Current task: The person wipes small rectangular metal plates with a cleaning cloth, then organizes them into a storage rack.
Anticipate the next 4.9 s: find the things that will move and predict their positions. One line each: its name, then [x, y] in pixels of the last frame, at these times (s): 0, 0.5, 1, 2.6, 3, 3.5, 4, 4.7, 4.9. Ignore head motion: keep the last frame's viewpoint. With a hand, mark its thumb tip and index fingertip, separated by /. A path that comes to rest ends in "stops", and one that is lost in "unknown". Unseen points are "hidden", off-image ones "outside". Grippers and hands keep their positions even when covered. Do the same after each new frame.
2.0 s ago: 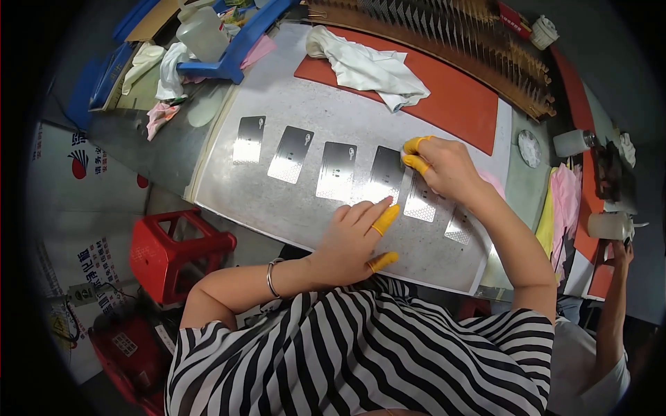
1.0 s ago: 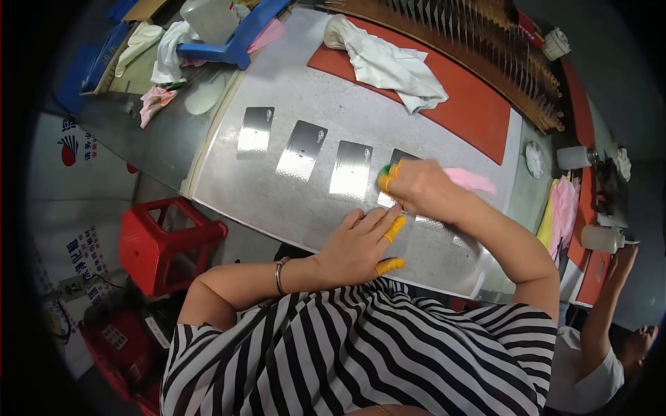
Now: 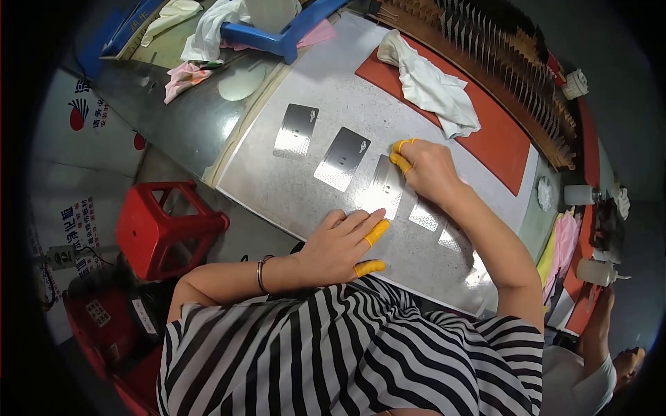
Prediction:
pink cloth with green pad: [481, 190] [471, 180] [538, 196] hidden hidden hidden [494, 196] [428, 158] [409, 157]
left hand: [377, 267]/[376, 228] [381, 264]/[374, 232] [349, 249]/[357, 212] [311, 216]/[309, 191] [311, 215]/[310, 190] [305, 222]/[308, 199] [330, 225]/[334, 198] [341, 232]/[340, 201] [340, 231]/[339, 200]
right hand: [396, 172]/[396, 163] [391, 183]/[387, 173] [549, 169]/[544, 163] [601, 196]/[602, 196] [552, 205]/[552, 198] [540, 191]/[541, 189] [473, 194]/[472, 185] [350, 157]/[351, 153] [340, 177]/[335, 174]

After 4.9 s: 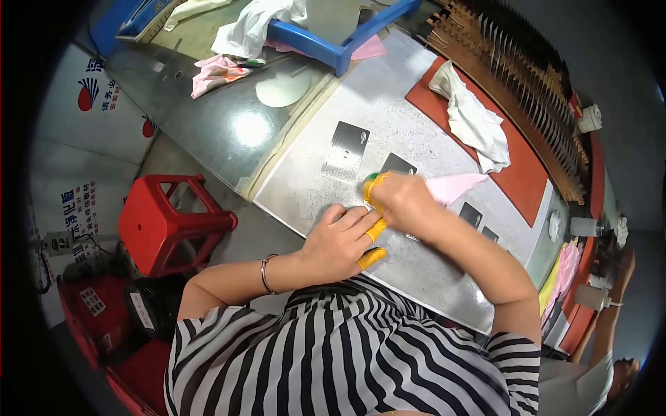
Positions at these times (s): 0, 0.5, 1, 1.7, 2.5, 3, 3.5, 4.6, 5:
pink cloth with green pad: [450, 187] [411, 179] [418, 149] [447, 140] [418, 129] [412, 137] [467, 166] [461, 265] [511, 284]
left hand: [378, 253]/[381, 224] [362, 237]/[362, 200] [349, 229]/[345, 199] [344, 226]/[343, 198] [347, 223]/[345, 197] [348, 222]/[345, 194] [342, 220]/[342, 194] [374, 240]/[380, 197] [377, 215]/[388, 182]
right hand: [380, 198]/[375, 195] [391, 141]/[391, 138] [341, 165]/[341, 158] [363, 129]/[366, 126] [343, 151]/[346, 147] [342, 168]/[342, 162] [441, 160]/[441, 154] [459, 227]/[447, 220] [536, 279]/[538, 280]

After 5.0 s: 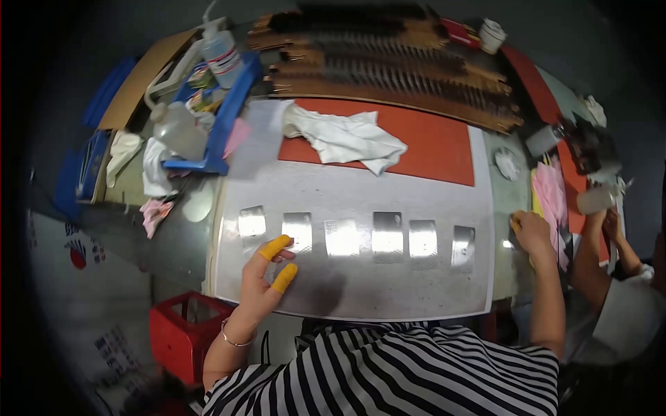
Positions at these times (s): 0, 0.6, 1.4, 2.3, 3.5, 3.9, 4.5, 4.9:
pink cloth with green pad: [463, 255] [527, 233] stops
white cloth with round pad: [346, 137] [340, 136] [398, 253] [419, 275] [262, 148] [237, 106] [227, 104] [223, 119]
left hand: [291, 269]/[284, 240] [285, 269]/[274, 241] [416, 269]/[422, 243] [372, 307]/[363, 250] [181, 156]/[145, 149] [202, 140]/[174, 129] [196, 141]/[175, 133] [184, 147]/[170, 141]
right hand: [514, 221]/[518, 219] [300, 127]/[305, 113] [427, 279]/[436, 221] [402, 281]/[385, 275] [223, 86]/[213, 84] [206, 53]/[195, 56] [198, 48]/[182, 57] [193, 57]/[182, 58]

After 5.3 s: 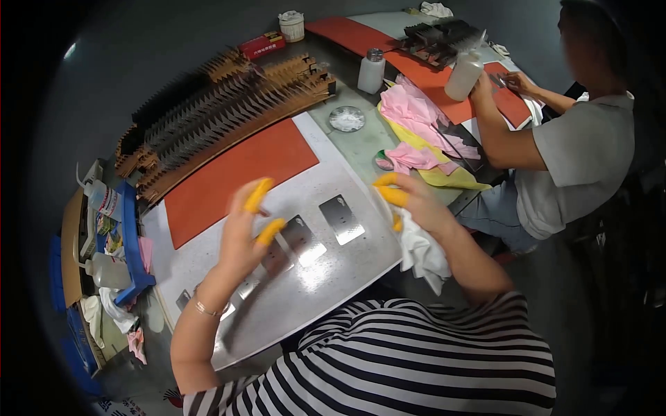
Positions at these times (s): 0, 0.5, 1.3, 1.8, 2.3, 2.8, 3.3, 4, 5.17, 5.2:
white cloth with round pad: [418, 248] [454, 203] [383, 238] [396, 263] [368, 277] [316, 268] [282, 270] [248, 277] [243, 317] [245, 318]
left hand: [282, 222]/[273, 184] [421, 162]/[426, 152] [363, 289]/[351, 258] [344, 298]/[326, 270] [330, 309]/[306, 282] [314, 308]/[287, 284] [289, 325]/[261, 302] [236, 316]/[200, 295] [215, 328]/[180, 300] [216, 329]/[181, 300]
right hand: [380, 192]/[372, 190] [432, 171]/[436, 165] [341, 223]/[346, 209] [353, 255]/[358, 238] [316, 264]/[323, 249] [272, 254]/[277, 242] [237, 259]/[241, 247] [207, 274]/[208, 261] [202, 311]/[202, 299] [205, 313]/[204, 302]

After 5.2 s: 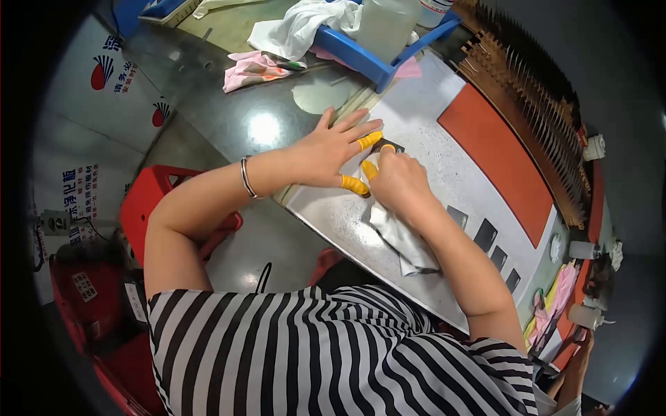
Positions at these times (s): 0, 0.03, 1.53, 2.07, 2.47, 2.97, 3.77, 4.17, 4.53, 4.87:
white cloth with round pad: [398, 231] [398, 234] [406, 280] [445, 268] [430, 313] [466, 274] [478, 293] [462, 326] [501, 309] [485, 327]
left hand: [356, 190]/[372, 132] [354, 191]/[372, 133] [369, 210]/[404, 158] [423, 246]/[432, 195] [413, 248]/[436, 194] [452, 249]/[469, 206] [469, 276]/[487, 231] [462, 277]/[493, 230] [463, 334]/[484, 308] [462, 333]/[483, 307]
right hand: [376, 170]/[387, 164] [376, 176]/[386, 169] [390, 222]/[401, 218] [443, 212]/[453, 208] [423, 258]/[436, 257] [475, 221]/[483, 222] [489, 247]/[495, 249] [468, 288]/[476, 285] [515, 266]/[520, 266] [493, 287]/[499, 289]

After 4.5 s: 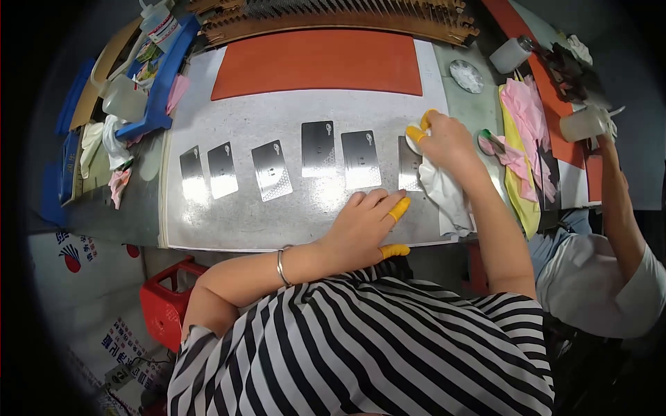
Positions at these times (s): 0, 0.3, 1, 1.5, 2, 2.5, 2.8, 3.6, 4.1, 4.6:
white cloth with round pad: [442, 190] [439, 223] [460, 247] [456, 250] [453, 245] [450, 246] [453, 249] [451, 245] [428, 234] [430, 232]
rectangular metal plate: [409, 166] [409, 166] [427, 162] [417, 153] stops
rectangular metal plate: [361, 159] [361, 159] [361, 159] [361, 159] [365, 186] [373, 158] [369, 151] stops
rectangular metal plate: [272, 171] [272, 171] [272, 171] [272, 171] [272, 171] [272, 171] [272, 171] [272, 171] [281, 181] [262, 162]
left hand: [401, 251]/[403, 206] [400, 249]/[401, 205] [429, 198]/[438, 152] [392, 191]/[385, 126] [357, 225]/[372, 155] [383, 189]/[383, 124] [339, 189]/[330, 114] [304, 197]/[299, 123] [283, 208]/[282, 149] [270, 194]/[260, 131]
right hand: [412, 134]/[427, 128] [408, 174]/[425, 169] [464, 204]/[466, 199] [460, 207]/[466, 202] [452, 209]/[459, 205] [451, 208]/[457, 205] [454, 210]/[461, 207] [450, 212]/[460, 208] [412, 229]/[422, 214] [416, 227]/[426, 215]

